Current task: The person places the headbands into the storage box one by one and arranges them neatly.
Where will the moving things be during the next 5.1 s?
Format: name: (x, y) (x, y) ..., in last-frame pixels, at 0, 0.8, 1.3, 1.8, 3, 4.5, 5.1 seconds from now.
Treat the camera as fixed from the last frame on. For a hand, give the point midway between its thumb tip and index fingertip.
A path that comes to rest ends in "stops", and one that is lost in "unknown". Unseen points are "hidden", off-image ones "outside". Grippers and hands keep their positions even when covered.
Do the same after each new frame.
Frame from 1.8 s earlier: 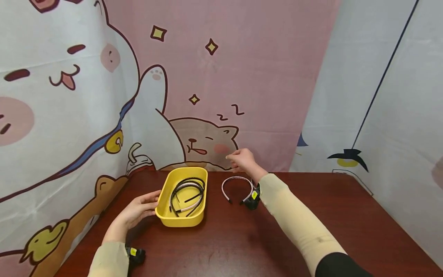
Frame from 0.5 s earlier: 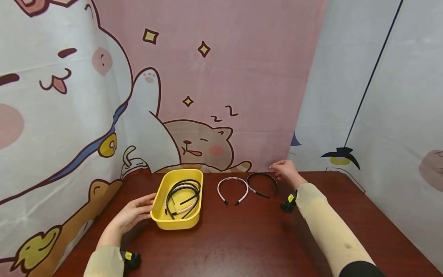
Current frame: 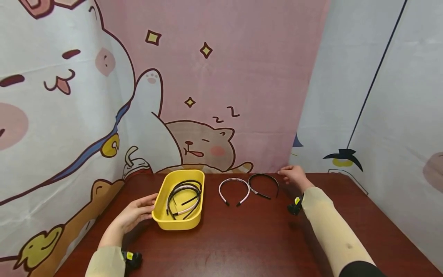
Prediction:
right hand: (285, 172) (281, 178) (280, 181) (282, 183) (282, 186) (284, 185) (286, 178)

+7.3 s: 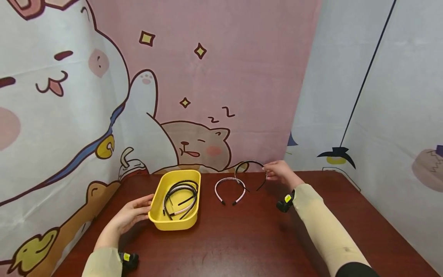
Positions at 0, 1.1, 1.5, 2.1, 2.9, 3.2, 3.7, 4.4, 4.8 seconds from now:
black headband: (251, 175) (236, 169) (229, 170) (221, 170) (209, 170) (204, 170) (192, 177) (179, 186) (176, 189)
right hand: (268, 168) (254, 164) (248, 164) (239, 165) (227, 165) (221, 165) (209, 171) (196, 180) (191, 183)

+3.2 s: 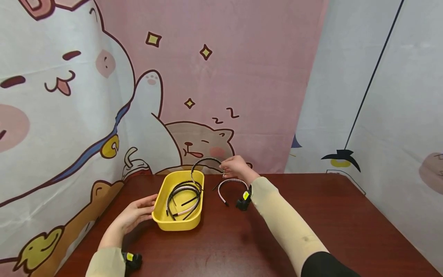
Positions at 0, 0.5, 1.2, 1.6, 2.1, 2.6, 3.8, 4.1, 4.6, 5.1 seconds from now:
black headband: (208, 171) (196, 177) (183, 186) (179, 189) (181, 192) (183, 196) hidden hidden hidden hidden
right hand: (225, 166) (213, 172) (199, 180) (195, 183) (195, 186) (198, 188) (226, 170) (241, 171) (250, 180) (252, 186)

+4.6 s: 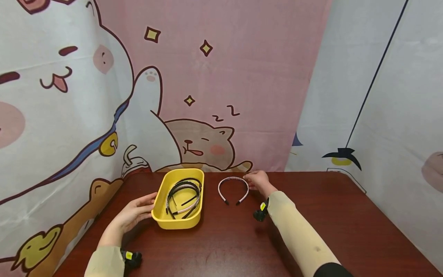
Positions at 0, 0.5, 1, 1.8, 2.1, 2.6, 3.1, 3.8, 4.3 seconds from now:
right hand: (250, 178) (252, 185) (251, 187) (252, 188) (252, 188) (253, 186) (256, 184) stops

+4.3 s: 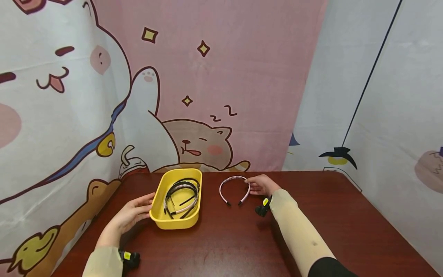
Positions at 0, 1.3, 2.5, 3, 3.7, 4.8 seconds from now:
pale pink headband: (235, 189) (234, 193) (238, 184) (237, 183) (234, 180) (219, 176)
right hand: (251, 182) (249, 185) (253, 175) (252, 174) (249, 172) (235, 168)

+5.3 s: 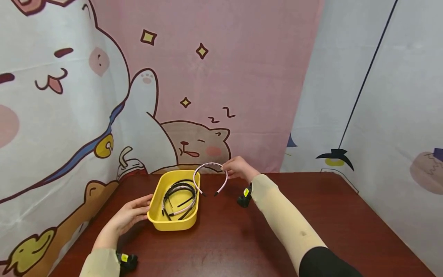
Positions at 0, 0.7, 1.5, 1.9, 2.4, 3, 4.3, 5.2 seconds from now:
pale pink headband: (210, 177) (199, 178) (192, 180) (188, 183) (183, 186) (179, 189) (178, 199) (178, 199)
right hand: (226, 169) (215, 169) (208, 171) (204, 174) (199, 176) (194, 179) (194, 185) (201, 177)

